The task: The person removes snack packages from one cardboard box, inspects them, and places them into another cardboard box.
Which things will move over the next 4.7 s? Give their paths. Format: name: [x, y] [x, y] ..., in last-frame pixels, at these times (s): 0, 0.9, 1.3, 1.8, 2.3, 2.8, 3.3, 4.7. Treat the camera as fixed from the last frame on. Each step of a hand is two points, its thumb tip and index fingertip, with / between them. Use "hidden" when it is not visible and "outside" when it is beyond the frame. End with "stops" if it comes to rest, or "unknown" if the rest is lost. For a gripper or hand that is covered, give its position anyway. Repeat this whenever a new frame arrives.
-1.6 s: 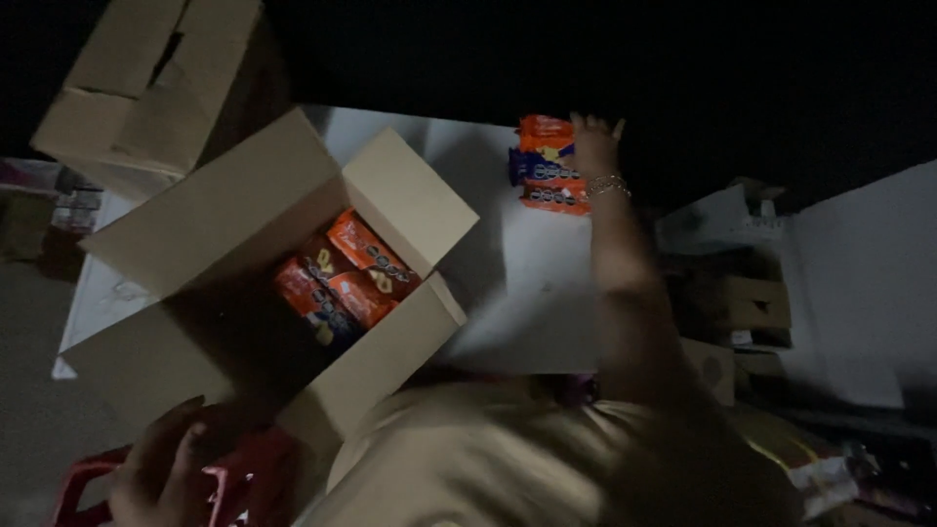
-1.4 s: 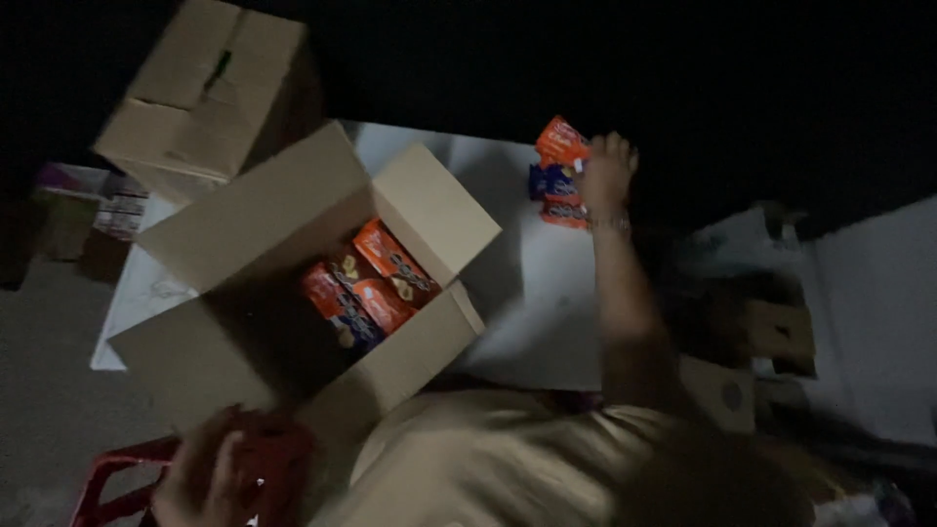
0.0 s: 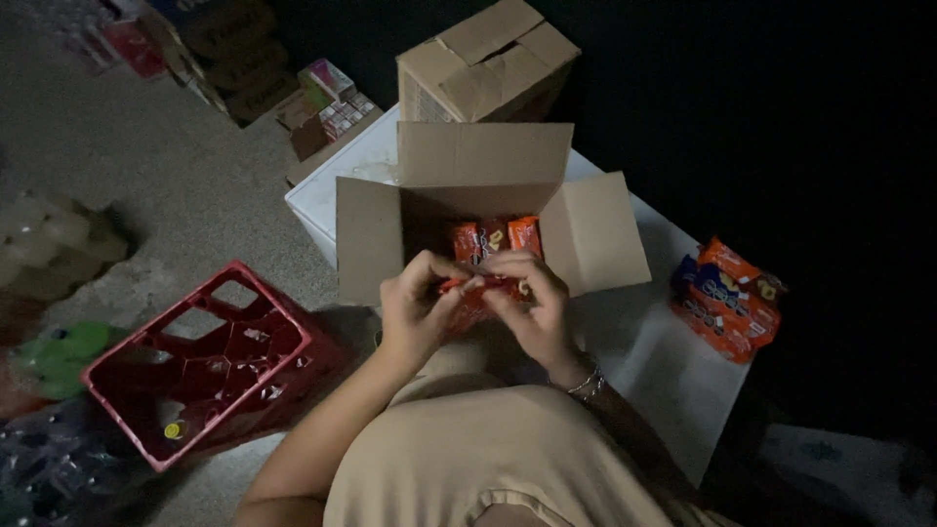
orange and blue vanilla cake package: [474, 300] [435, 319] [454, 323] [450, 293] [445, 274] [466, 276] [455, 305] [489, 259]
left hand: [468, 283]/[464, 276] [402, 279]/[416, 267] [431, 291]/[440, 270] [429, 261]/[429, 261] [358, 264]/[380, 265] [375, 279]/[393, 280] [369, 285]/[379, 309] [448, 322]/[450, 245]
right hand: [480, 290]/[485, 269] [503, 307]/[490, 276] [476, 274]/[478, 295] [493, 246]/[486, 234] [522, 273]/[521, 260] [555, 243]/[554, 256] [535, 258]/[532, 275] [608, 266]/[581, 254]

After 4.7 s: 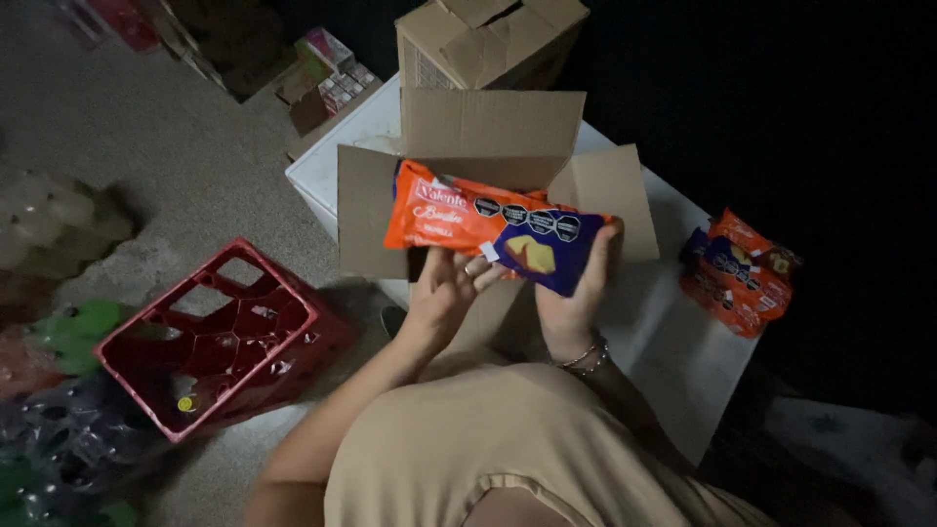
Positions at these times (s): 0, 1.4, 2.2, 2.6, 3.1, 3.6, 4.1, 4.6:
orange and blue vanilla cake package: [495, 228] [427, 232] [436, 218] stops
orange and blue vanilla cake package: [745, 271] [745, 271] [745, 271] [755, 264] [769, 250] [592, 239] [519, 258] [510, 278]
left hand: [453, 292]/[455, 215] [426, 260]/[431, 237] [470, 254]/[472, 230] [405, 276]/[402, 247] [408, 254]/[416, 257] [576, 273]/[580, 235] [485, 217]/[482, 222] [478, 229]/[480, 220]
right hand: [619, 233]/[590, 220] [514, 245]/[519, 244] [679, 244]/[695, 229] [725, 286]/[762, 245] [742, 256]/[800, 251] [540, 260]/[626, 225] [483, 278]/[548, 237] [536, 234]/[528, 243]

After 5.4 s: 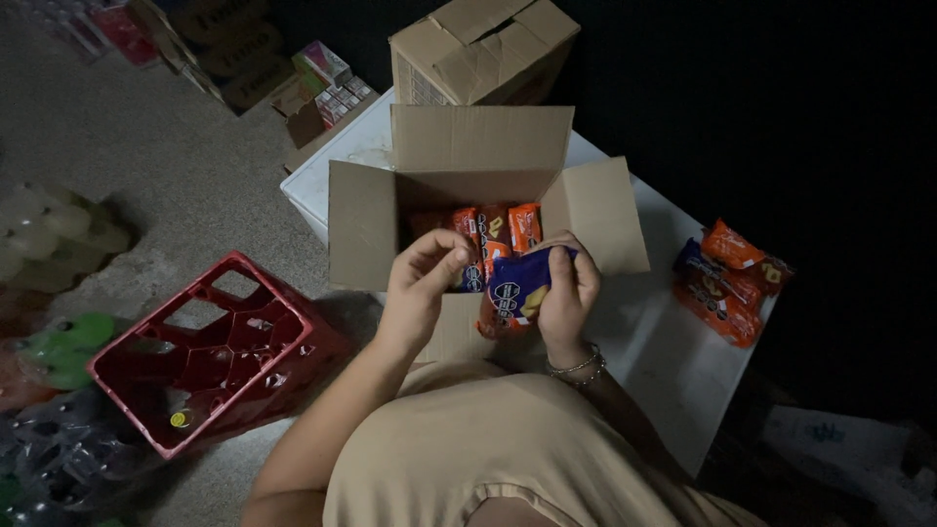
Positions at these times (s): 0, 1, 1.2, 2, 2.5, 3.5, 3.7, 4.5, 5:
orange and blue vanilla cake package: [517, 291] [521, 294] [521, 291] [436, 274] [443, 261] [452, 279] [448, 282] [416, 274] [445, 293]
left hand: [469, 252]/[473, 253] [449, 249]/[452, 239] [499, 272]/[495, 234] [398, 212]/[409, 214] [394, 249]/[388, 226] [377, 272]/[407, 264] [356, 270]/[382, 291] [358, 257]/[373, 284] [350, 272]/[373, 291]
right hand: [555, 244]/[534, 262] [560, 252]/[540, 263] [551, 248]/[533, 261] [483, 292]/[482, 253] [512, 253]/[521, 226] [539, 245]/[531, 264] [538, 247]/[531, 272] [566, 237]/[549, 260] [521, 231]/[522, 234]

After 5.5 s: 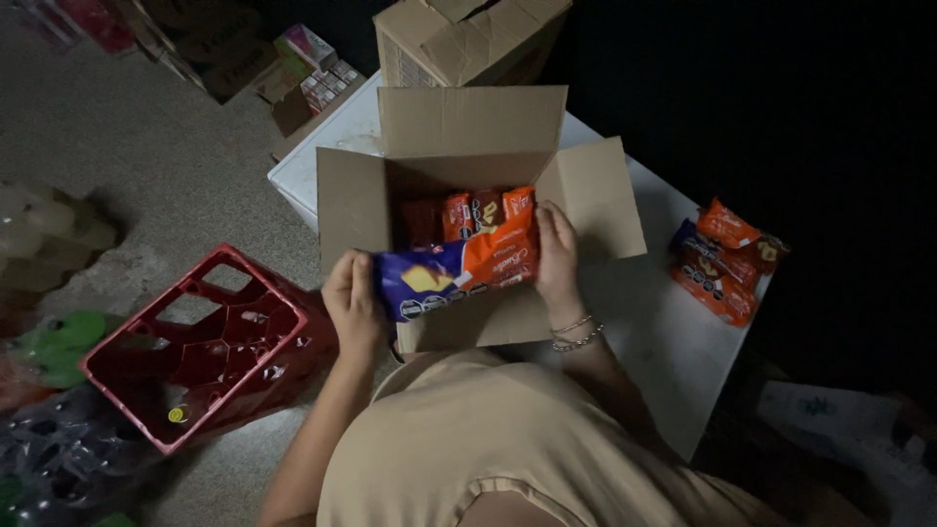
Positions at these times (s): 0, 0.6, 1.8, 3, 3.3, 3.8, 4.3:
orange and blue vanilla cake package: [457, 266] [471, 247] [420, 214] [416, 221] stops
orange and brown cake package: [714, 290] [714, 290] [714, 290] [716, 272] [700, 274] [719, 240] [493, 264]
left hand: [369, 255]/[387, 278] [365, 229]/[382, 259] [411, 212]/[397, 174] [437, 279]/[437, 276] [441, 289]/[439, 268] [463, 299]/[466, 280] [481, 267]/[477, 251]
right hand: [531, 209]/[522, 210] [566, 186]/[558, 195] [428, 224]/[426, 209] [693, 275]/[739, 248] [683, 286]/[728, 265] [679, 239]/[770, 239] [470, 273]/[535, 224]

